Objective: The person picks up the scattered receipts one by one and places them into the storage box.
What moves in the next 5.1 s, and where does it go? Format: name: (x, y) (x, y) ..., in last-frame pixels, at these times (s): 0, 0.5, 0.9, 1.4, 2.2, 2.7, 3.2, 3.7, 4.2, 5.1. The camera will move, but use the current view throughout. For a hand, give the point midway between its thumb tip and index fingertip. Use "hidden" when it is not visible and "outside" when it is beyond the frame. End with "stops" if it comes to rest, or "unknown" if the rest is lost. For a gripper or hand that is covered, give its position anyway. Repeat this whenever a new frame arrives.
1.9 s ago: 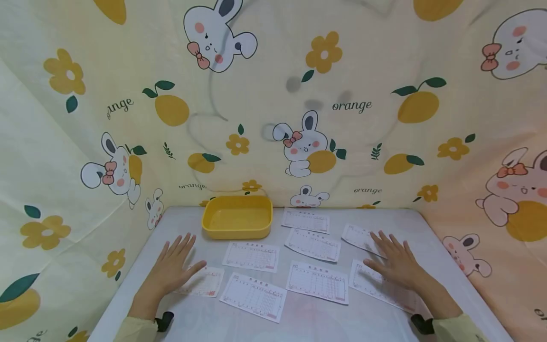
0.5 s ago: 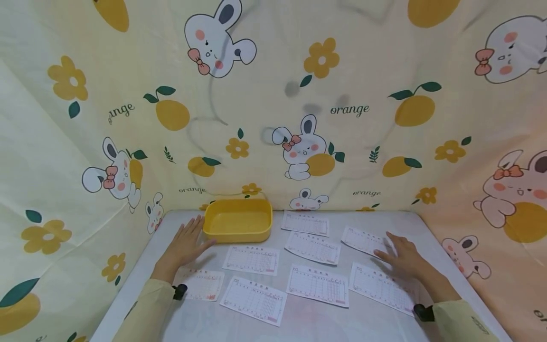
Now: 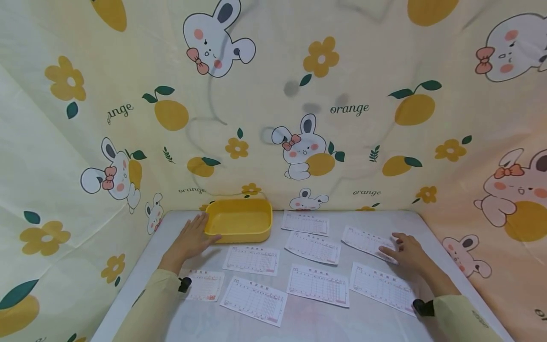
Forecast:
white printed receipt: (370, 243) (372, 243) (372, 244) (373, 243) (374, 240) (371, 233) (351, 225) (326, 221) (303, 219) (275, 218)
right hand: (391, 241) (398, 247) (400, 251) (398, 253) (404, 252) (400, 241) (380, 231) (356, 227) (331, 225) (303, 223)

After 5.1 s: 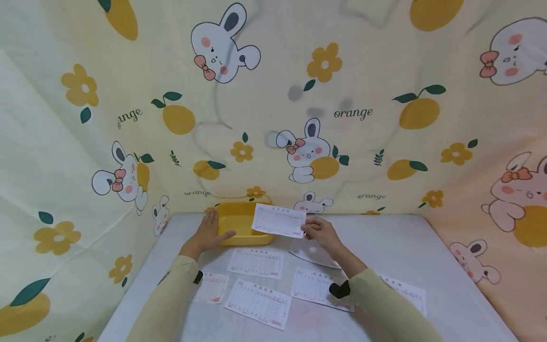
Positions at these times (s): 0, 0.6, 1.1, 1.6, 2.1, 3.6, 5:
white printed receipt: (279, 220) (263, 222) (255, 221) (250, 222) (250, 223) (247, 228) (247, 228)
right hand: (307, 226) (290, 225) (281, 222) (274, 222) (274, 222) (292, 221) (330, 222)

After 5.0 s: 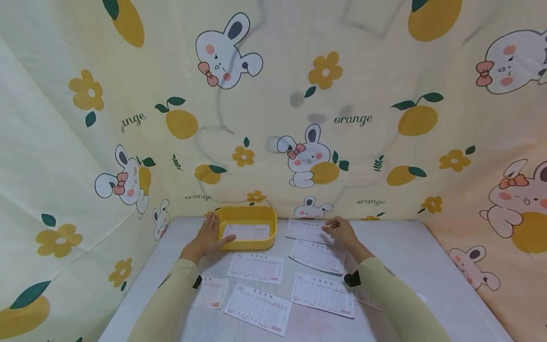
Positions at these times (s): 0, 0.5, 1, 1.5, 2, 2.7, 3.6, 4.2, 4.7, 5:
right hand: (330, 226) (336, 229) (336, 230) (336, 231) (336, 232) (337, 233) (340, 231) (341, 227) (343, 226) (344, 222)

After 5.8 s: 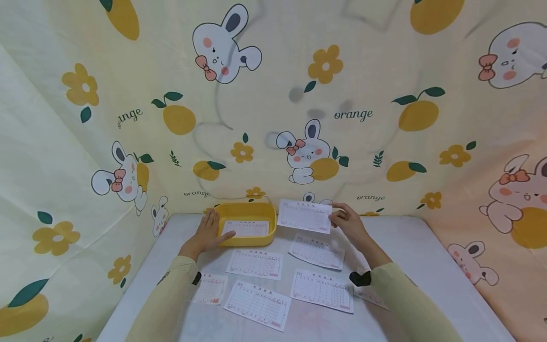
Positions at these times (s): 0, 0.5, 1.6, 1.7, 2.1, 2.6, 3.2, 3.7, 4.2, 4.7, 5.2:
white printed receipt: (304, 216) (289, 215) (262, 220) (260, 221) (257, 219) (251, 223) (248, 226) stops
right hand: (335, 210) (320, 209) (290, 213) (289, 214) (285, 214) (278, 214) (275, 216) (273, 220) (279, 220) (295, 220) (311, 229)

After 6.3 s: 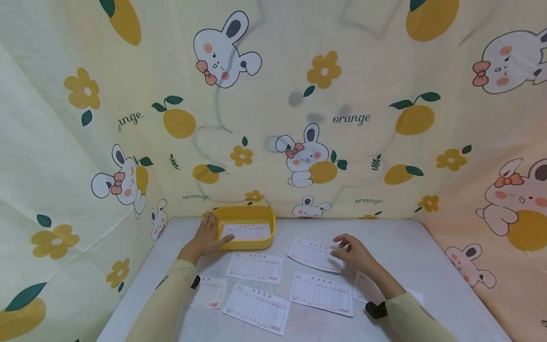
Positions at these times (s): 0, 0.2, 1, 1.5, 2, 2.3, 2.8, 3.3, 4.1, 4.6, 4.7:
white printed receipt: (315, 255) (315, 255) (319, 255) (322, 255) (323, 253) (319, 252) (316, 248) (313, 239) (307, 224) (292, 223) (286, 222)
right hand: (337, 247) (340, 250) (343, 258) (343, 260) (341, 260) (340, 258) (340, 246) (340, 237) (334, 228) (319, 226) (315, 224)

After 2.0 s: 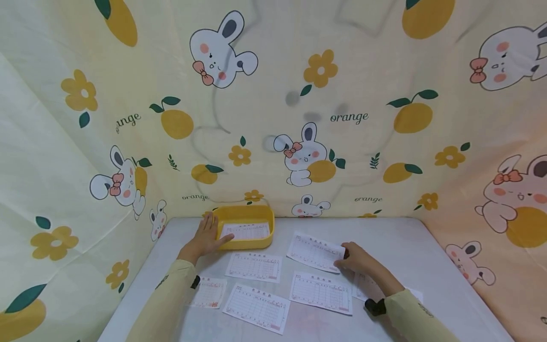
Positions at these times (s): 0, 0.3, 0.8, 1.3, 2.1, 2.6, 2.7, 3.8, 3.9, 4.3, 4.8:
white printed receipt: (315, 252) (312, 252) (309, 249) (308, 239) (302, 224) (287, 223) (283, 222) (260, 223) (258, 223) (256, 223) (250, 225)
right hand: (341, 259) (340, 257) (339, 245) (339, 236) (333, 227) (318, 225) (314, 223) (289, 220) (288, 220) (284, 220) (277, 220)

